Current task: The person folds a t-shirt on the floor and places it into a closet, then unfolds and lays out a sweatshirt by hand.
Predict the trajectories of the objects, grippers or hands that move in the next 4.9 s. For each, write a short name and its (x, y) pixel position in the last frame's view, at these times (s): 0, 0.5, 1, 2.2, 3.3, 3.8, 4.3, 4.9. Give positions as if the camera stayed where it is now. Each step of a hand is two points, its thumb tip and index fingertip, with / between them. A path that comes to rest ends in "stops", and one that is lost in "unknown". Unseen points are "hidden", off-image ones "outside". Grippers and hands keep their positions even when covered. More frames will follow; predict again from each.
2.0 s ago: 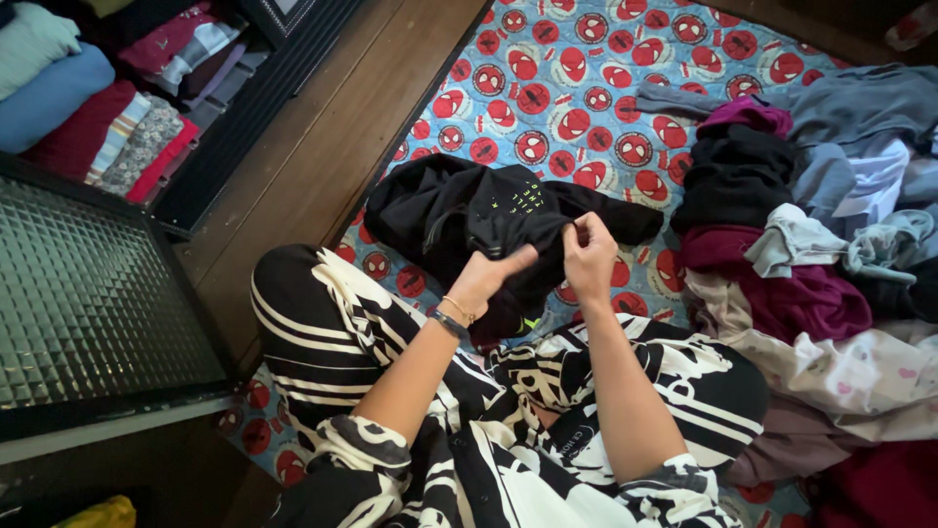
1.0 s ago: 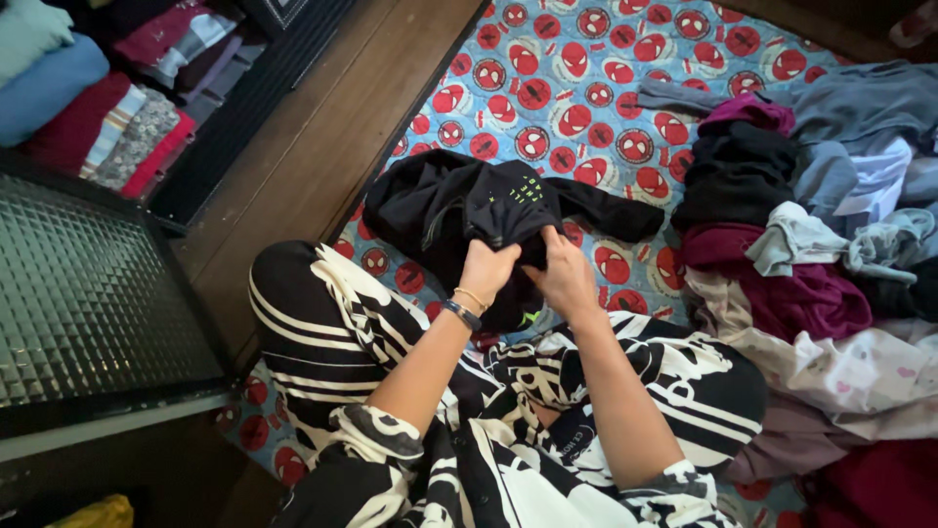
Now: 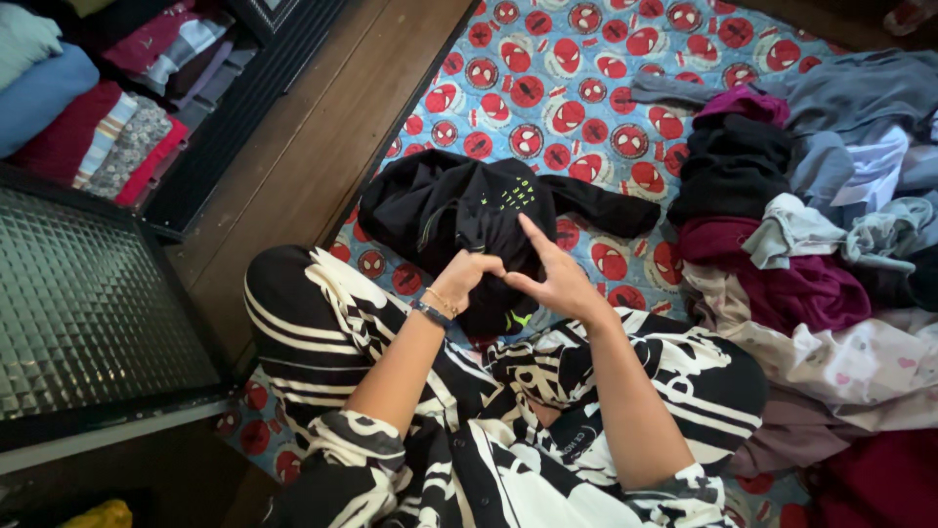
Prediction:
black sweatshirt with neon green print: (487, 220) (485, 219) (485, 220) (485, 219) (492, 221) (484, 227) (490, 228) (517, 226)
left hand: (503, 262)/(509, 254) (483, 224)/(498, 225) (512, 243)/(507, 227) (519, 253)/(513, 240) (512, 242)/(520, 241) (429, 200)/(434, 200) (496, 239)/(504, 238) (452, 206)/(437, 191)
right hand: (514, 271)/(524, 214) (525, 261)/(524, 253) (530, 255)/(544, 261) (520, 266)/(539, 239) (592, 223)/(588, 217) (636, 228)/(675, 199) (538, 260)/(544, 219) (664, 224)/(697, 198)

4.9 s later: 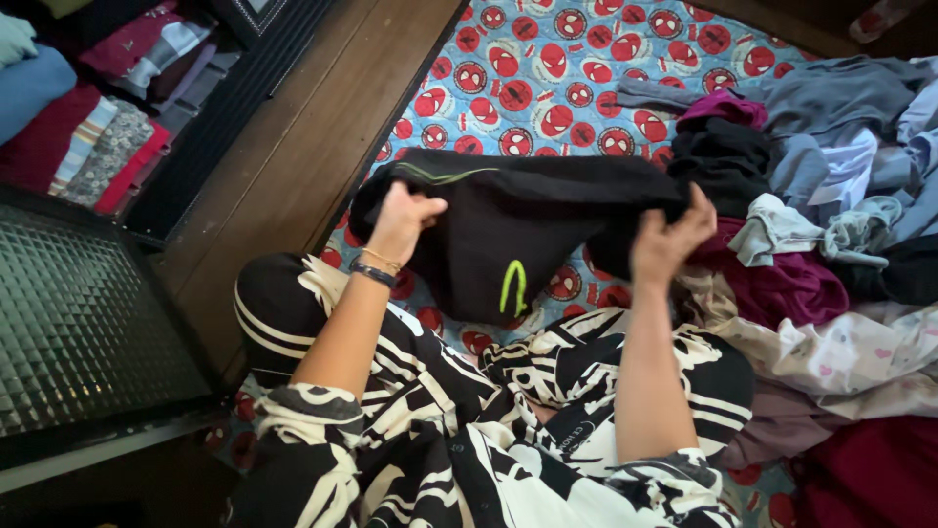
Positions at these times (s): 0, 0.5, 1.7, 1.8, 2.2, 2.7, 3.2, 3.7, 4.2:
black sweatshirt with neon green print: (506, 220) (494, 214) (485, 222) (480, 216) (488, 216) (481, 225) (467, 221) (474, 224) (486, 218)
left hand: (440, 201)/(424, 186) (472, 240)/(489, 230) (426, 209)/(425, 201) (433, 197)/(430, 195) (417, 146)/(425, 147) (431, 265)/(434, 261) (494, 221)/(521, 199) (498, 258)/(497, 255) (478, 207)/(475, 203)
right hand: (649, 215)/(681, 189) (559, 224)/(558, 215) (571, 219)/(591, 195) (544, 226)/(577, 191) (572, 216)/(575, 209) (536, 179)/(530, 179) (497, 237)/(494, 229) (532, 266)/(525, 245) (504, 271)/(551, 235)

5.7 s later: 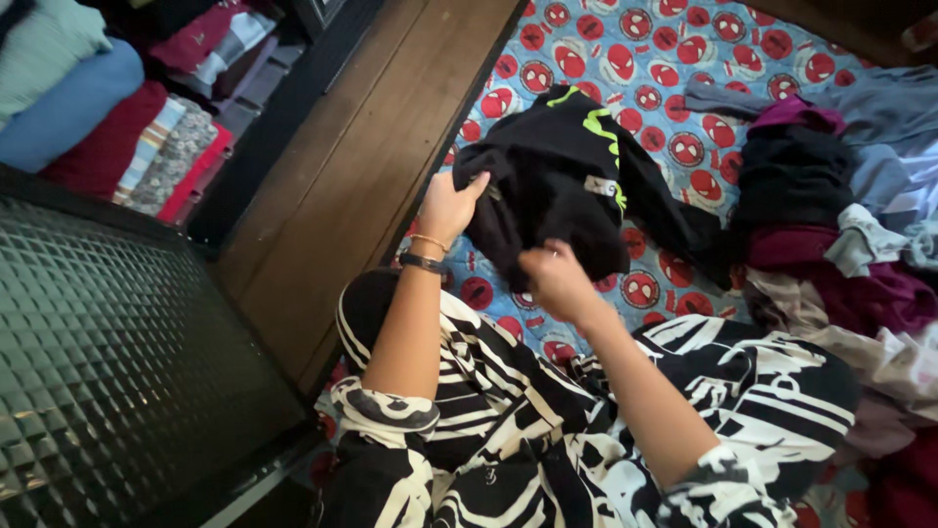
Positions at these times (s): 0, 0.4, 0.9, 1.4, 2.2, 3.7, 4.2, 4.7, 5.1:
black sweatshirt with neon green print: (557, 183) (561, 188) (563, 178) (567, 186) (572, 186) (574, 191) (568, 188) (564, 185) (559, 189)
left hand: (489, 177)/(484, 175) (505, 179)/(497, 190) (531, 193)/(535, 179) (554, 223)/(551, 203) (548, 186)/(558, 177) (550, 176)/(528, 161) (561, 201)/(553, 202) (568, 216)/(566, 214) (552, 195)/(562, 190)
right hand: (536, 279)/(521, 255) (582, 253)/(574, 228) (560, 254)/(583, 216) (584, 236)/(602, 209) (608, 226)/(599, 228) (639, 210)/(623, 207) (586, 236)/(596, 224) (587, 246)/(592, 247) (610, 248)/(616, 252)

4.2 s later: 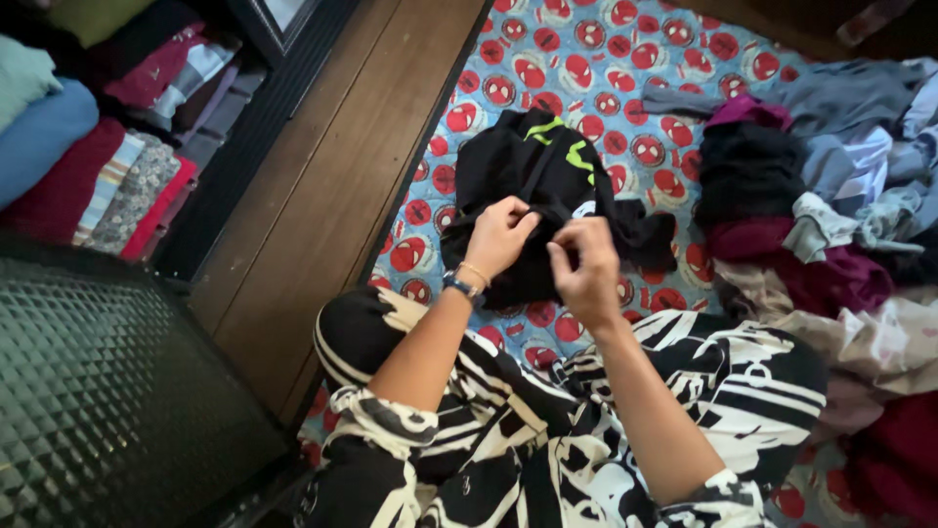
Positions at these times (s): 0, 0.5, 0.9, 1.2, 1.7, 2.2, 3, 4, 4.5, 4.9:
black sweatshirt with neon green print: (538, 202) (535, 200) (530, 204) (528, 201) (526, 205) (524, 212) (528, 211) (530, 213) (532, 220) (533, 224)
left hand: (533, 215)/(526, 216) (541, 229)/(539, 227) (522, 210)/(532, 205) (555, 227)/(556, 223) (518, 243)/(513, 240) (540, 260)/(560, 228) (529, 225)/(525, 201) (540, 242)/(546, 228) (536, 263)/(554, 225) (537, 274)/(549, 240)
right hand: (559, 247)/(566, 234) (564, 256)/(569, 256) (585, 257)/(591, 259) (559, 265)/(564, 247) (545, 279)/(546, 244) (577, 268)/(578, 251) (607, 253)/(600, 256) (606, 279)/(612, 273) (594, 305)/(595, 314) (607, 288)/(607, 273)

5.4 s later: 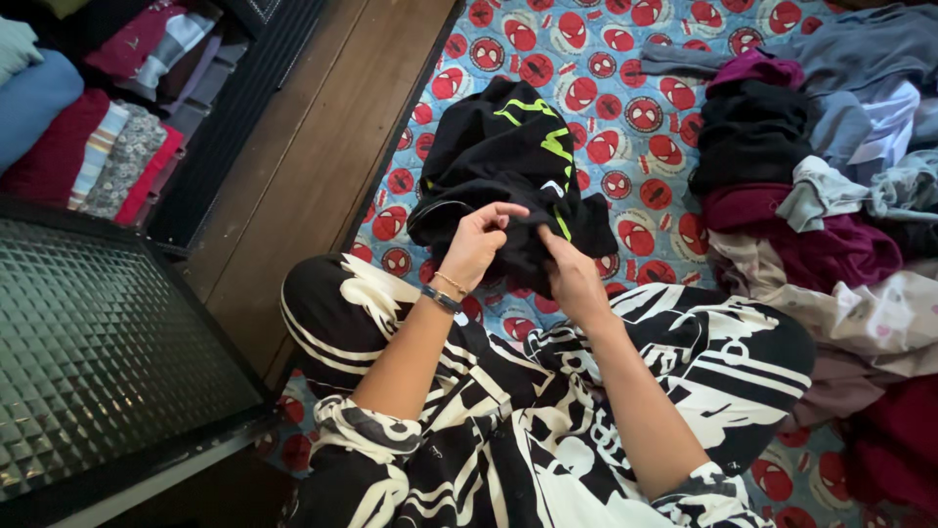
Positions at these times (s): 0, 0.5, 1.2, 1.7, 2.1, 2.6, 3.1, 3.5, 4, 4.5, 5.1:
black sweatshirt with neon green print: (506, 183) (504, 187) (499, 183) (499, 189) (498, 186) (502, 184) (501, 180) (477, 177) (474, 176) (480, 179) (487, 180)
left hand: (506, 241)/(522, 213) (549, 272)/(519, 257) (521, 236)/(528, 232) (503, 211)/(517, 226) (507, 211)/(525, 215) (530, 228)/(532, 234) (422, 142)/(436, 138) (446, 161)/(425, 151) (475, 177)/(464, 196) (496, 241)/(498, 247) (480, 191)/(483, 199)
right hand: (546, 263)/(540, 225) (564, 250)/(555, 238) (561, 253)/(571, 244) (588, 235)/(579, 231) (565, 250)/(564, 238) (561, 261)/(568, 247) (610, 231)/(616, 240) (564, 236)/(566, 235) (528, 219)/(537, 218) (498, 237)/(491, 236) (514, 223)/(512, 196)

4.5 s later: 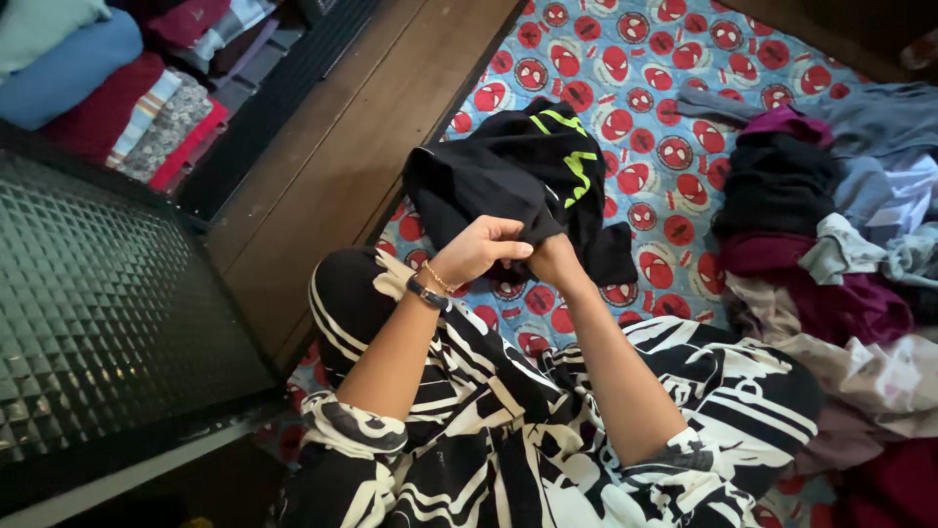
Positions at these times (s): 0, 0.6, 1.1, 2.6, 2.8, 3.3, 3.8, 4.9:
left hand: (529, 247)/(529, 253) (507, 201)/(509, 210) (472, 174)/(477, 181) (549, 240)/(550, 240) (547, 238)/(555, 243) (551, 230)/(541, 254) (561, 242)/(566, 249) (578, 282)/(561, 297)
right hand: (522, 247)/(515, 245) (537, 236)/(537, 210) (572, 251)/(567, 238) (578, 261)/(580, 250) (578, 258)/(592, 239) (600, 248)/(587, 242) (601, 245)/(589, 242) (575, 289)/(578, 290)

